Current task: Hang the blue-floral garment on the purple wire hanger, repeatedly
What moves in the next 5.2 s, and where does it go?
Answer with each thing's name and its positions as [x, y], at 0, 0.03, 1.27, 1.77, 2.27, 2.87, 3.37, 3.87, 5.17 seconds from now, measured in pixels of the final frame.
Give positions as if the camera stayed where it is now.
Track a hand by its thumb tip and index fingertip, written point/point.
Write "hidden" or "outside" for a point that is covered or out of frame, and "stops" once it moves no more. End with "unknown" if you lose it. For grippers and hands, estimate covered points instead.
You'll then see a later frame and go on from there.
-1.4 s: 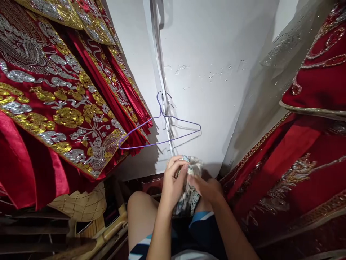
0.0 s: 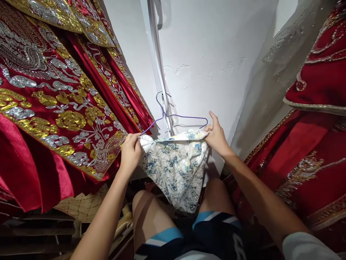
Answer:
blue-floral white garment: [177, 166] [178, 166] [181, 153] [182, 161] [182, 170] [170, 166] [165, 166] [168, 159] [184, 160]
purple wire hanger: [167, 123] [166, 123] [160, 117] [172, 118] [191, 121] [167, 126] stops

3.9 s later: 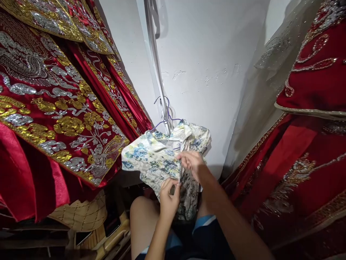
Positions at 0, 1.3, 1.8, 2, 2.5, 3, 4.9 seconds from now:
blue-floral white garment: [167, 162] [183, 164] [189, 188] [188, 203] [178, 176] [166, 173] hidden
purple wire hanger: [166, 126] [166, 126] [166, 126] [166, 126] [164, 134] [169, 132] hidden
left hand: [179, 184]/[180, 188] [151, 172]/[150, 173] [176, 169]/[180, 172] [184, 173]/[186, 172] [155, 181]/[148, 190] [132, 157]/[133, 158] unknown
right hand: [179, 153]/[178, 160] [192, 170]/[196, 179] [197, 174]/[194, 179] [183, 189]/[178, 185] [188, 136]/[184, 132] [192, 144]/[198, 149] [235, 241]/[202, 234]

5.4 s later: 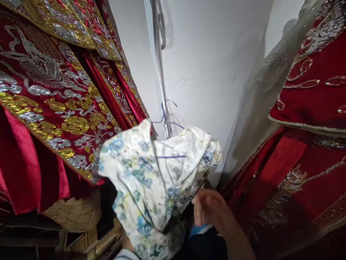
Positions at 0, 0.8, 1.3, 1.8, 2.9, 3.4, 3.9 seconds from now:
blue-floral white garment: hidden [159, 170] [161, 165] [169, 168] [184, 170] [190, 185] [185, 191]
right hand: [205, 196]/[192, 205] [176, 189]/[177, 203] [170, 187]/[168, 196] [166, 139]/[164, 147] [197, 196]/[204, 208] [187, 189]/[178, 189] [201, 158]/[195, 150]

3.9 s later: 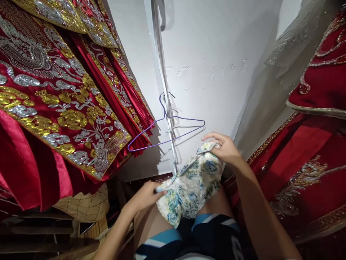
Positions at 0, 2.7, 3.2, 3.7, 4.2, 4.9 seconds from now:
blue-floral white garment: [190, 184] [155, 213] [159, 207] [172, 165] [174, 168] [168, 162]
purple wire hanger: [167, 130] [141, 175] [167, 175] [174, 122] [172, 129] [170, 119]
left hand: [168, 191]/[160, 198] [160, 150]/[163, 156] [188, 155]/[192, 157] [156, 178]/[154, 169] [176, 191]/[170, 175] [189, 194]/[186, 181]
right hand: [207, 151]/[200, 143] [194, 160]/[191, 149] [226, 165]/[223, 171] [223, 133]/[223, 143] [225, 138]/[226, 143] unknown

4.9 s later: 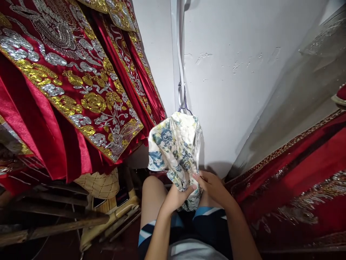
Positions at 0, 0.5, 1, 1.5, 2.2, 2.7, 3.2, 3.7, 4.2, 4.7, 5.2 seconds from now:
blue-floral white garment: [177, 153] [177, 157] [178, 153] [178, 152] [182, 150] [195, 159] [199, 187] [201, 170] [196, 169] [176, 159] [180, 161]
purple wire hanger: [184, 110] [183, 120] [183, 120] [183, 120] [183, 120] [183, 120] [183, 120] [178, 124] [178, 123] [187, 123] [188, 123]
left hand: [197, 186]/[195, 173] [165, 170]/[153, 165] [189, 178]/[191, 179] [181, 175]/[180, 179] [147, 112]/[148, 114] [163, 157]/[163, 159] [196, 162]/[198, 161] [174, 174]/[174, 180] [168, 177]/[172, 182] [141, 146]/[146, 145] [150, 135]/[155, 136]

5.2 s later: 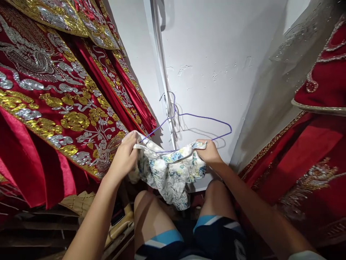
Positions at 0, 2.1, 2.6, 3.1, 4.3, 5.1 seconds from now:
blue-floral white garment: [170, 170] hidden hidden [169, 167] [173, 161] [172, 161]
purple wire hanger: [177, 130] hidden hidden [168, 126] stops

